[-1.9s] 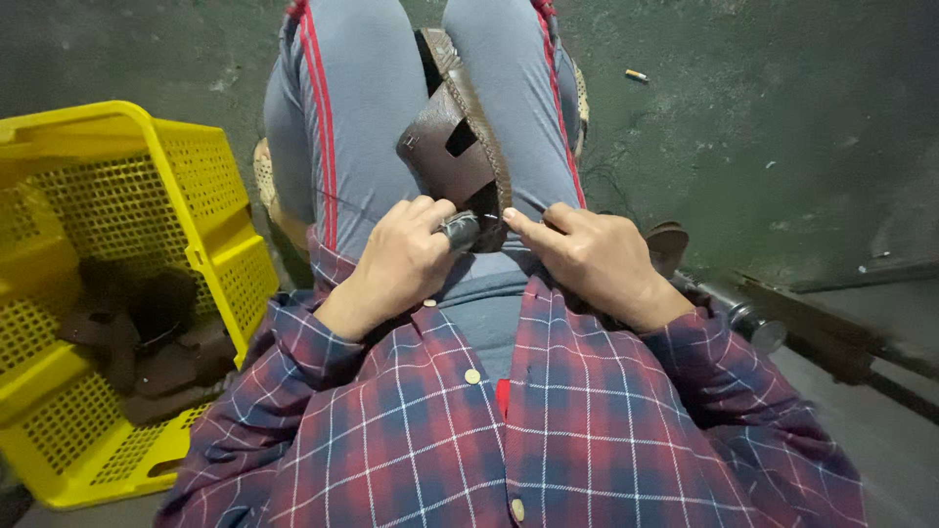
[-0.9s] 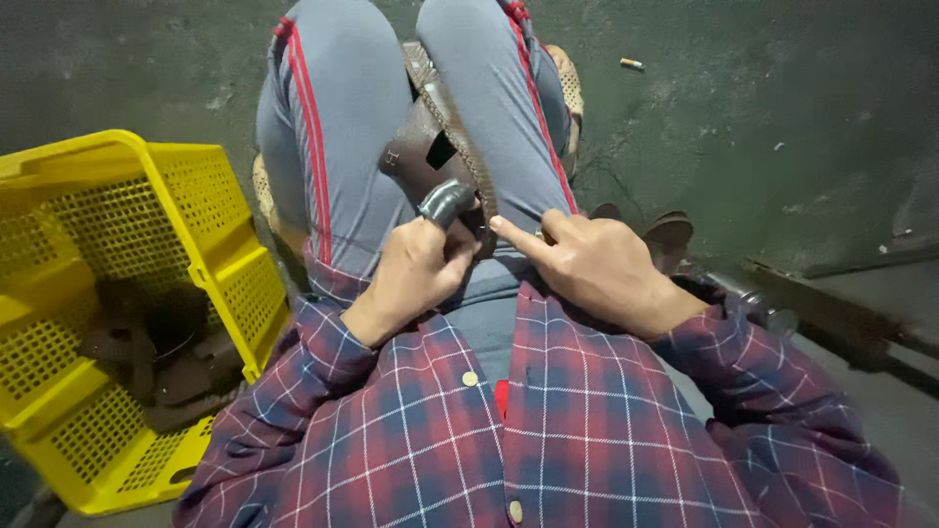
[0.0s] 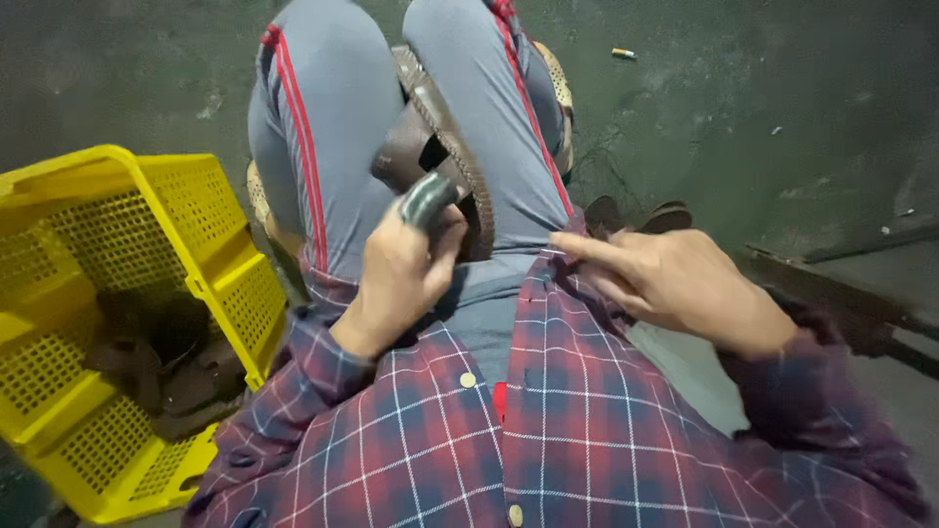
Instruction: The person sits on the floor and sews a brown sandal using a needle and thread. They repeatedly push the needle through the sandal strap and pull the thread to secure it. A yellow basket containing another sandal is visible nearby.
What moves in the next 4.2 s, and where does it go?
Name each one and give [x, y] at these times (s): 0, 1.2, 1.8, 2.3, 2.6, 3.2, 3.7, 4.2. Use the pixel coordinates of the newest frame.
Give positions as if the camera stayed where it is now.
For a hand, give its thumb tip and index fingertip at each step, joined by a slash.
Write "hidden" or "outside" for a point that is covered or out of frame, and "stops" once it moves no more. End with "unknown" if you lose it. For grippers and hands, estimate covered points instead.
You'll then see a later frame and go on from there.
wooden-handled stitching needle: [581, 258] hidden [525, 230] [535, 233] [540, 235] [546, 232] [540, 226] [561, 208]
dark sewing thread: hidden hidden [493, 215] [503, 172] [508, 179] [522, 194] [513, 172] [397, 215]
left hand: [465, 230]/[457, 201] [453, 244]/[456, 258] [471, 250]/[452, 246] [445, 262]/[452, 240] [410, 227]/[408, 226] [473, 243]/[476, 250] [467, 105]/[453, 156] [237, 173]/[246, 171]
right hand: [587, 283]/[553, 241] [549, 241]/[526, 234] [512, 242]/[501, 213] [511, 242]/[504, 235] [512, 245]/[510, 242] [512, 246]/[510, 239] [504, 235]/[504, 232] [554, 222]/[529, 178]

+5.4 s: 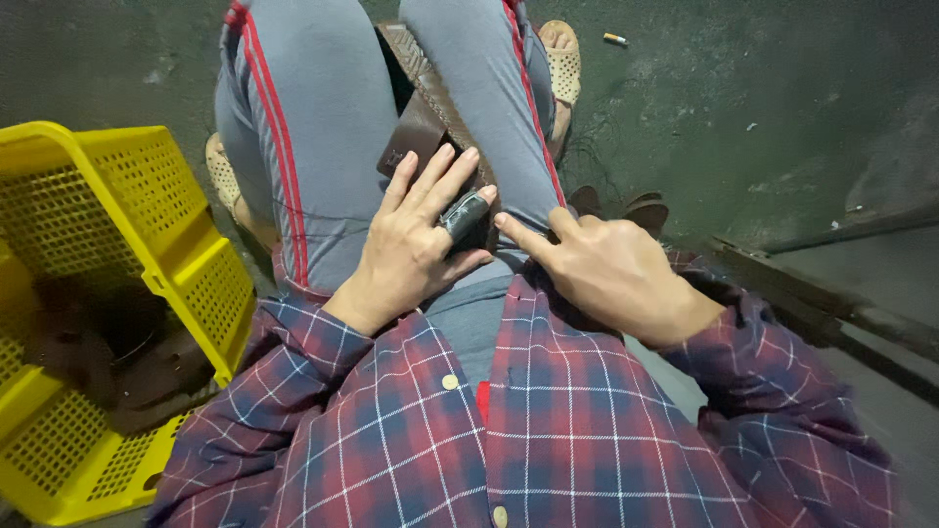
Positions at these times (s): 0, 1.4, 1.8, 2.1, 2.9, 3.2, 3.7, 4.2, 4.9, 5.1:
brown sandal: [436, 132] [433, 160] [435, 163] [439, 162] [440, 154] [440, 165] stops
wooden-handled stitching needle: hidden [527, 245] [528, 242] [530, 242] [565, 263] [580, 271] [548, 299] [524, 275] [527, 249] [528, 240]
dark sewing thread: hidden hidden hidden hidden hidden hidden [367, 253] [475, 265] [490, 284] [491, 222]
left hand: [496, 250]/[493, 190] [453, 251]/[450, 258] [468, 252]/[456, 255] [453, 254]/[448, 256] [474, 241]/[465, 220] [452, 267]/[457, 272] [485, 267]/[478, 279] [472, 264]/[470, 280] [460, 267]/[472, 236] [452, 270]/[458, 242]
right hand: [559, 246]/[501, 223] [525, 258]/[495, 240] [527, 255]/[493, 240] [527, 252]/[498, 241] [613, 293]/[565, 247] [549, 288]/[537, 251] [516, 308]/[505, 300] [530, 287]/[514, 264] [604, 208]/[595, 178] [509, 247]/[516, 240]

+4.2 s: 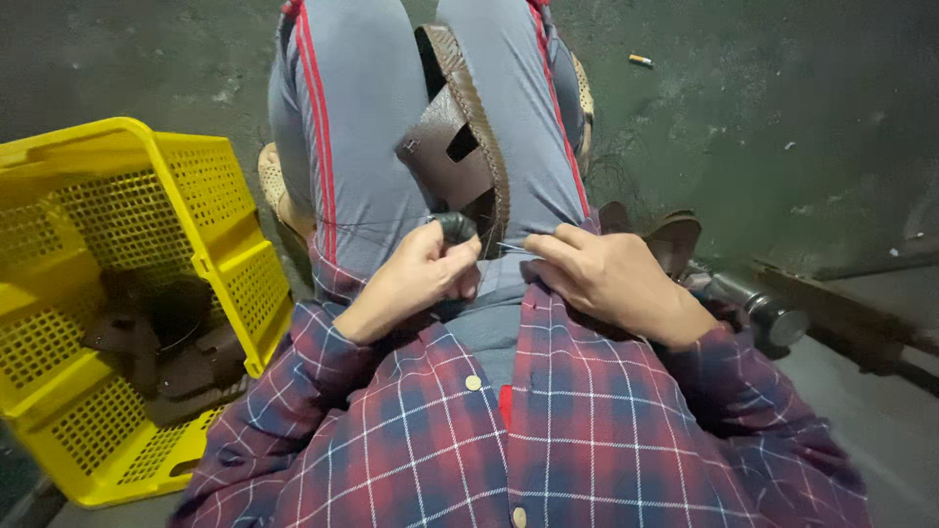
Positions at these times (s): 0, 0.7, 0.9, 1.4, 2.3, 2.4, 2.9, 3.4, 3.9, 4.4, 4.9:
brown sandal: [458, 141] [461, 140] [461, 145] [435, 112] [435, 112] [435, 112] [441, 107] [445, 103] [438, 113] [433, 158] [424, 162]
wooden-handled stitching needle: [534, 255] [538, 232] [540, 224] [553, 225] hidden hidden hidden [564, 221] [551, 224] [537, 226] [534, 229]
dark sewing thread: [487, 246] [501, 262] [505, 207] [535, 195] [436, 217] [433, 221] hidden hidden hidden hidden [471, 235]
left hand: [485, 247]/[483, 264] [474, 250]/[486, 218] [467, 255]/[474, 229] outside/[467, 35] [221, 186]/[216, 194] [190, 182]/[157, 189] [498, 249]/[487, 180] [503, 245]/[501, 178] [498, 247]/[496, 183] [463, 271]/[469, 267] [462, 233]/[463, 227]
right hand: [540, 268]/[525, 244] [611, 184]/[600, 151] [521, 230]/[528, 223] [518, 237]/[521, 242] [556, 227]/[546, 173] [551, 236]/[527, 198] [541, 236]/[511, 211] [563, 240]/[521, 217] [531, 236]/[510, 220] [529, 238]/[504, 230] [533, 237]/[501, 228]

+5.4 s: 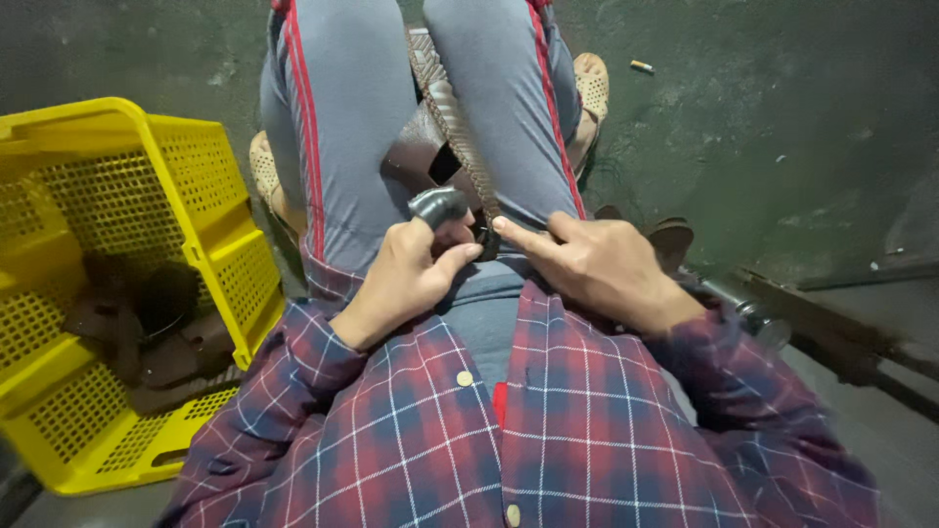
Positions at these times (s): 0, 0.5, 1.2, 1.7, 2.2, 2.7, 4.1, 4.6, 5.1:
brown sandal: [443, 147] [456, 143] [457, 147] [455, 146] [455, 147] [460, 140] [446, 123] [453, 139] [459, 115]
wooden-handled stitching needle: [565, 246] [595, 265] [559, 273] [526, 256] [533, 237] [540, 219] [570, 197] [556, 202] [544, 206]
dark sewing thread: hidden hidden hidden [495, 248] [501, 222] [507, 199] [556, 172] [408, 209] hidden
left hand: [477, 243]/[472, 222] [462, 236]/[469, 221] [473, 255]/[470, 253] [480, 251]/[476, 260] [464, 241]/[467, 256] [478, 248]/[455, 240] [466, 241]/[477, 244] [247, 151]/[216, 140] [479, 200]/[448, 180]
right hand: [541, 242]/[500, 228] [573, 276]/[552, 234] [528, 284]/[514, 273] [532, 276]/[508, 246] [752, 138]/[727, 122] [518, 223]/[523, 212] [539, 215]/[526, 198] [540, 237]/[510, 206] [552, 231]/[510, 214]

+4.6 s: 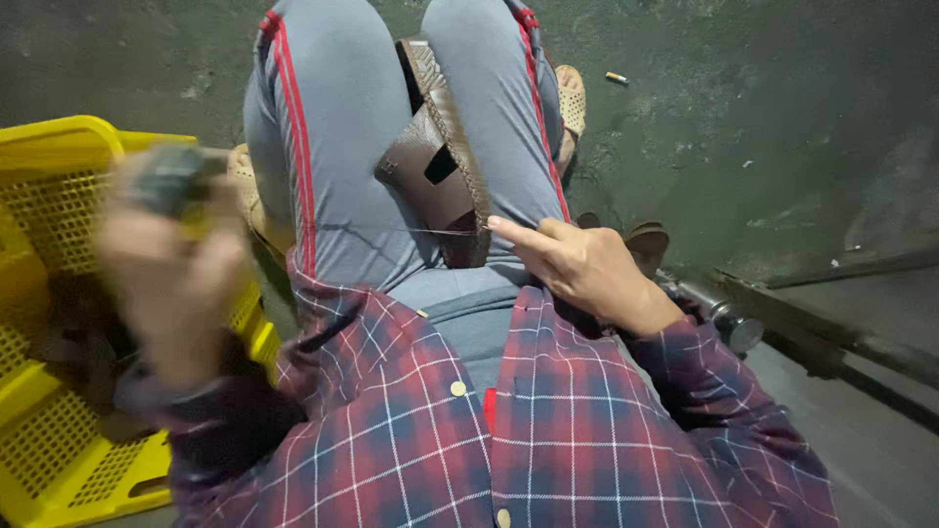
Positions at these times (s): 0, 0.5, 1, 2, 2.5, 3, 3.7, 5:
brown sandal: [439, 158] [444, 135] [445, 132] [436, 168] [433, 172] [432, 161] [438, 169] [435, 153]
wooden-handled stitching needle: [542, 221] [530, 223] [520, 226] [520, 239] [531, 245] [581, 279] [531, 280] [536, 232]
dark sewing thread: [396, 229] hidden hidden hidden hidden hidden hidden [507, 208]
left hand: [231, 176]/[199, 166] [465, 217]/[435, 199] [478, 201]/[447, 195] [442, 260]/[446, 249] [457, 265]/[455, 245] [429, 244]/[429, 221] [470, 270]/[470, 272] [319, 127]/[329, 137]
right hand: [526, 252]/[496, 224] [538, 247]/[496, 231] [526, 244]/[490, 224] [521, 251]/[491, 242] [532, 255]/[492, 244] [584, 298]/[552, 255] [514, 298]/[504, 270] [499, 247]/[506, 254]

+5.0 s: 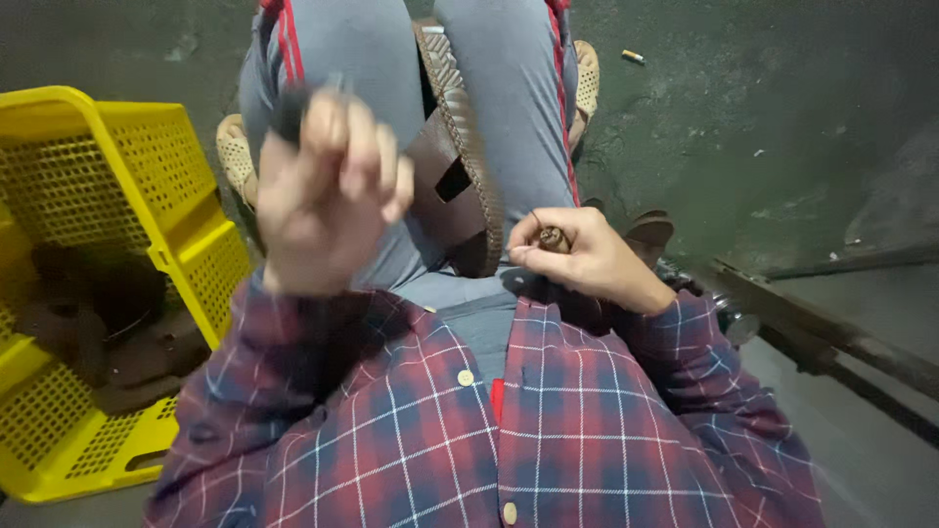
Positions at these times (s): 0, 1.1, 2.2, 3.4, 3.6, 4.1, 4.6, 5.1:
brown sandal: [456, 161] [456, 161] [457, 119] [452, 186] [449, 183] stops
wooden-handled stitching needle: [550, 238] hidden [553, 228] [532, 245] stops
dark sewing thread: [525, 220] [429, 231] hidden hidden hidden hidden hidden hidden
left hand: [329, 138]/[339, 151] [123, 177]/[122, 168] [494, 197]/[463, 188] [461, 258]/[461, 254] [466, 254]/[457, 250] [462, 260]/[455, 267] [471, 256]/[461, 262] [462, 255]/[450, 261]
right hand: [511, 252]/[517, 259] [544, 250]/[514, 220] [547, 243]/[510, 223] [534, 249]/[499, 240] [535, 251]/[500, 241] [530, 249]/[502, 241] stops

